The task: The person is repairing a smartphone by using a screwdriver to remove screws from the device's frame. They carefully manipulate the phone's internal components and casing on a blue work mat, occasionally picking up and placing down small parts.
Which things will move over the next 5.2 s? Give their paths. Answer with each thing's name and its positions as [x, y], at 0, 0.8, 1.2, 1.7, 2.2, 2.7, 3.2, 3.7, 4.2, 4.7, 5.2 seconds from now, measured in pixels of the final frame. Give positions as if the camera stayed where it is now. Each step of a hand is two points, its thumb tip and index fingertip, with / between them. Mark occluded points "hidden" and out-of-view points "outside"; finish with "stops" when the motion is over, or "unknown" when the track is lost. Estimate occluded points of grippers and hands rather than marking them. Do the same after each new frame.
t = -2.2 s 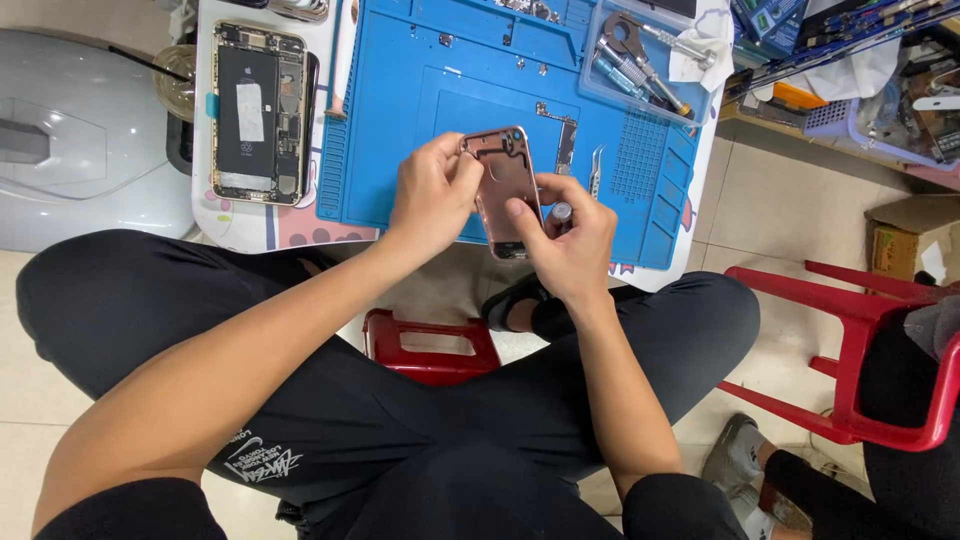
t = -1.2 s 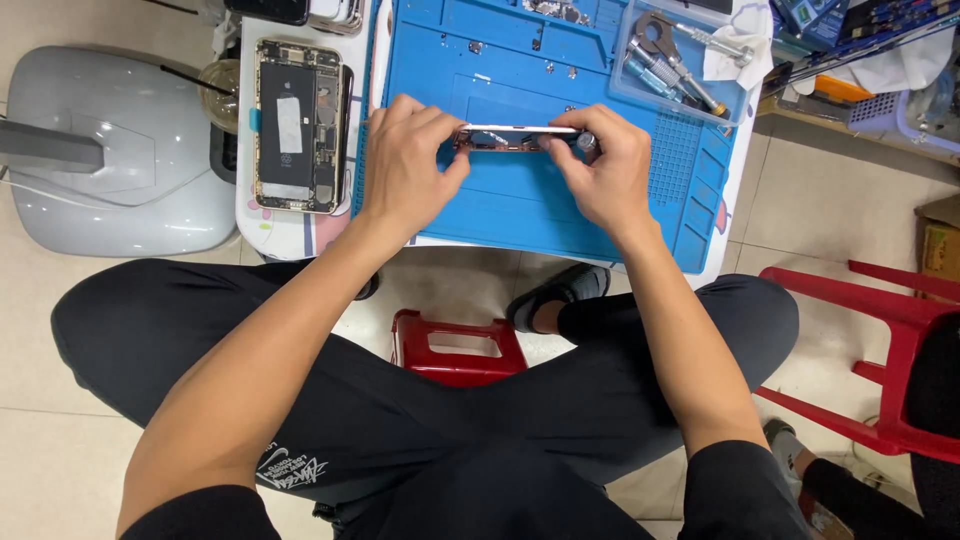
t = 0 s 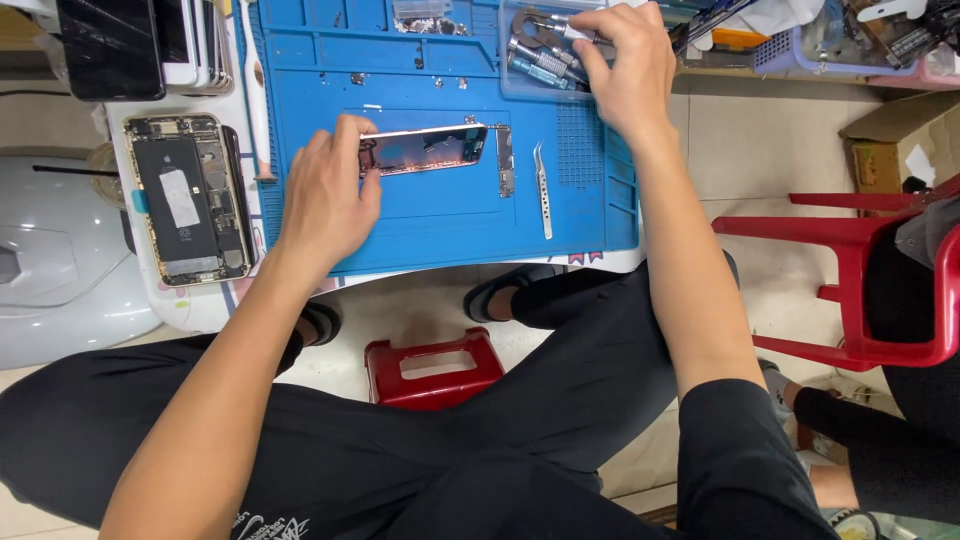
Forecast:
rose gold phone housing: [423, 150] [436, 156] [438, 152] [437, 153] [438, 154] [439, 154] [444, 156] stops
silver screwdriver: [585, 33] [582, 52] stops
curved metal tweezers: [543, 193] [551, 205] [640, 202] [602, 159] [603, 159] [595, 161] [519, 199] [466, 179] stops
left hand: [370, 170]/[370, 138] [386, 183]/[387, 153] [389, 187]/[392, 159] [386, 181]/[389, 156] [387, 183]/[390, 159] [389, 182]/[392, 156] [387, 180]/[398, 155] stops
right hand: [579, 37]/[576, 23] [564, 186]/[557, 192] [612, 186]/[624, 187] [580, 151]/[581, 150] [581, 152]/[582, 151] [576, 152]/[577, 153] [493, 194]/[487, 197] [434, 174]/[436, 205] [430, 177]/[429, 184] [430, 177]/[430, 195] [430, 178]/[428, 187]

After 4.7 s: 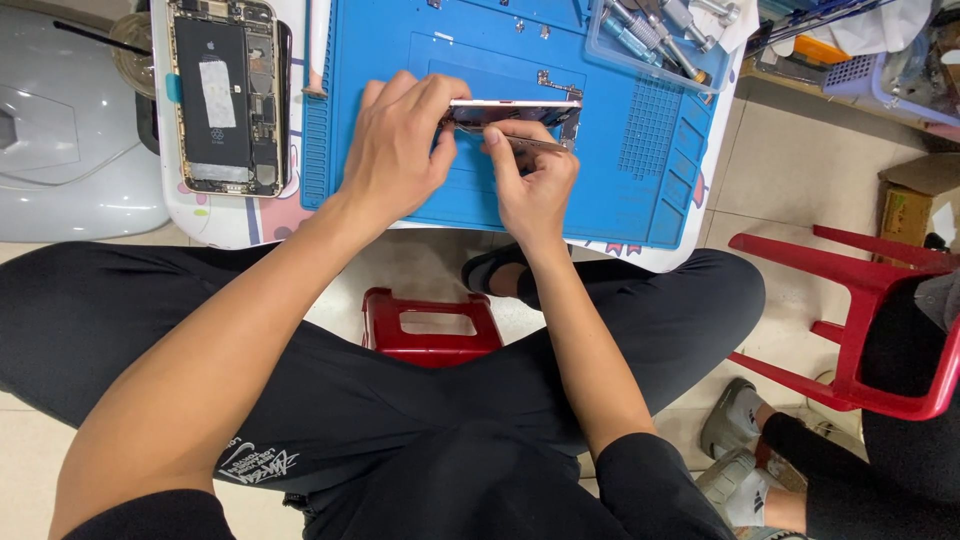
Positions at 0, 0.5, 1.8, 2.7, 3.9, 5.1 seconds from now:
curved metal tweezers: [521, 139] [514, 146] [498, 158] [488, 169] [477, 184] [600, 190]
right hand: [492, 131]/[485, 150] [492, 131]/[486, 141] [490, 136]/[486, 135] [488, 139]/[484, 137] [483, 144]/[475, 138] [591, 182]/[602, 152]

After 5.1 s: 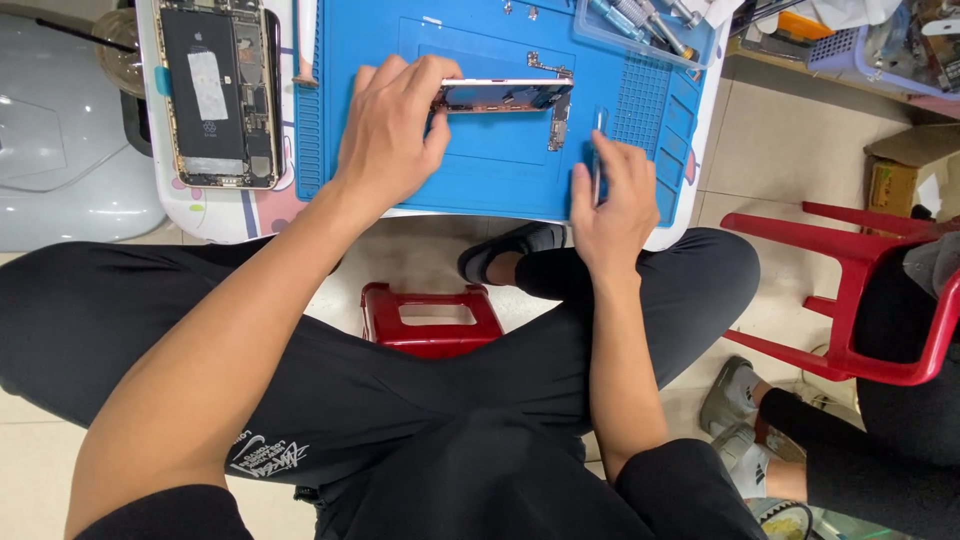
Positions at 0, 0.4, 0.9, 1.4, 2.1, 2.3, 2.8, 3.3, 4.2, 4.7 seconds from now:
rose gold phone housing: [504, 96] [504, 97] [506, 96] [494, 97] [480, 101] stops
silver screwdriver: [678, 8] [678, 8] outside [527, 86] [493, 89] [493, 94] stops
right hand: [584, 164]/[594, 134] [671, 90]/[659, 73] outside [527, 74]/[526, 86] [486, 78]/[494, 88] [487, 85]/[493, 93] [485, 85]/[492, 95] stops

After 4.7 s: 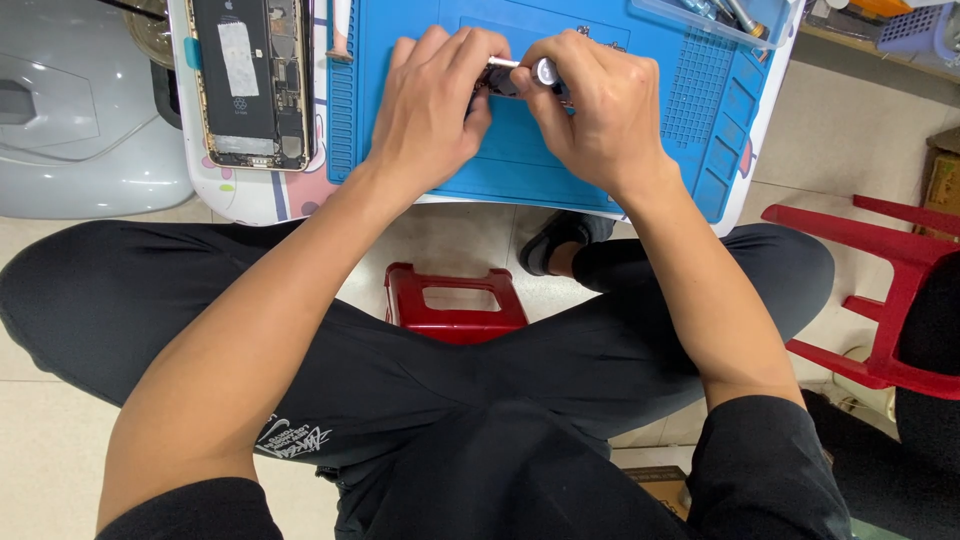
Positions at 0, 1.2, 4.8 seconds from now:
rose gold phone housing: [518, 78] [501, 77] [498, 71]
left hand: [474, 93]/[498, 64] [470, 86]/[487, 64] [473, 80]/[489, 43]
right hand: [526, 62]/[535, 76] [509, 42]/[506, 48] unknown

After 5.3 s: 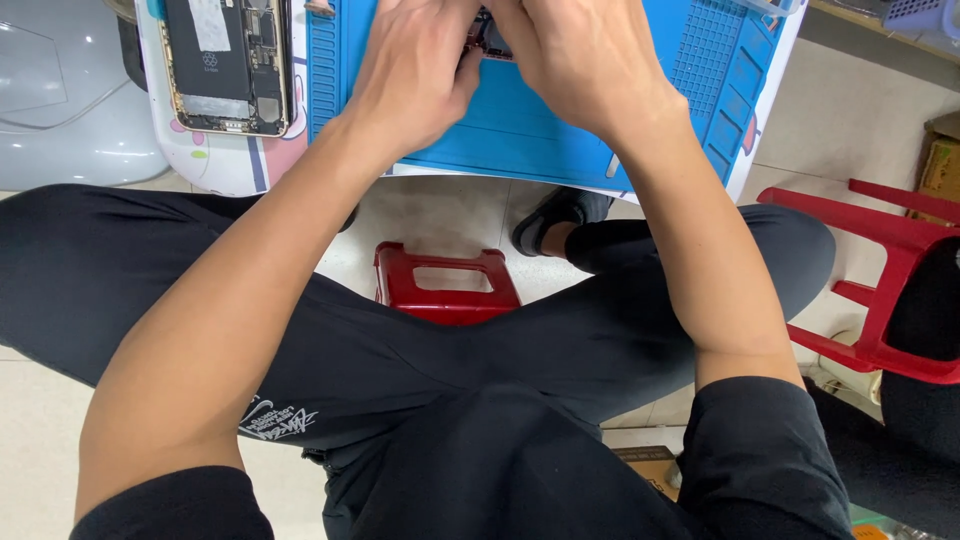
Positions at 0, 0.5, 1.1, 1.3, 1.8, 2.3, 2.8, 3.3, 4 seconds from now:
rose gold phone housing: [497, 36] [535, 33] [619, 35] [655, 47] [656, 51] [631, 43] [647, 73] [647, 86] [606, 80]
silver screwdriver: hidden [539, 14] [623, 141] [595, 146] [603, 148] [595, 139] [585, 163] [578, 175] [565, 157]
left hand: [470, 41]/[486, 12] [474, 43]/outside [529, 33]/outside [563, 62]/[583, 12] [563, 70]/[580, 24] [552, 65]/[567, 29] [564, 102]/[585, 81] [565, 101]/[577, 81] [532, 91]/[545, 67]

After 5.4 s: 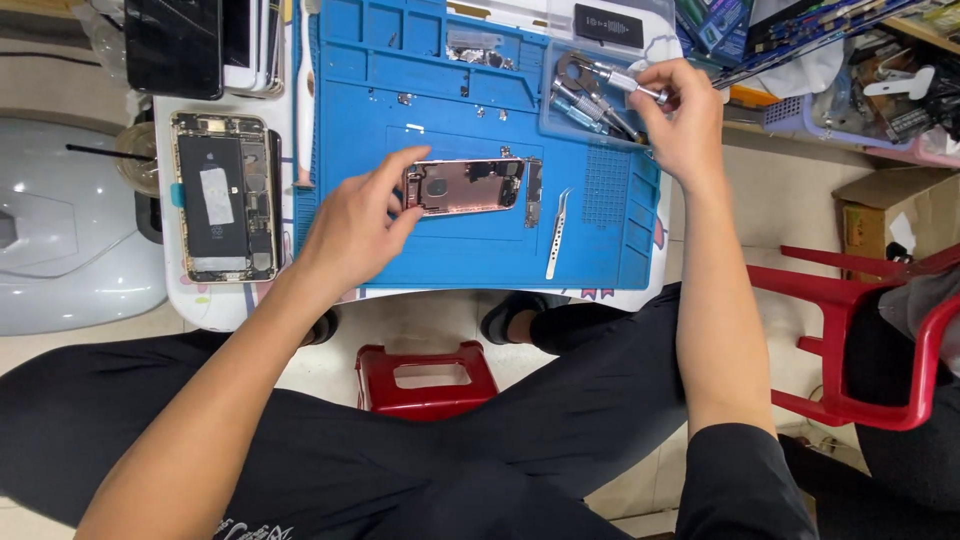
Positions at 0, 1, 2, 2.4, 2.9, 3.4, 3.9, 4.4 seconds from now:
curved metal tweezers: [558, 235] [558, 235] [560, 239] [626, 206] [658, 199] [639, 201] [628, 199] [625, 201]
left hand: [421, 215]/[425, 149] [418, 201]/[423, 158] stops

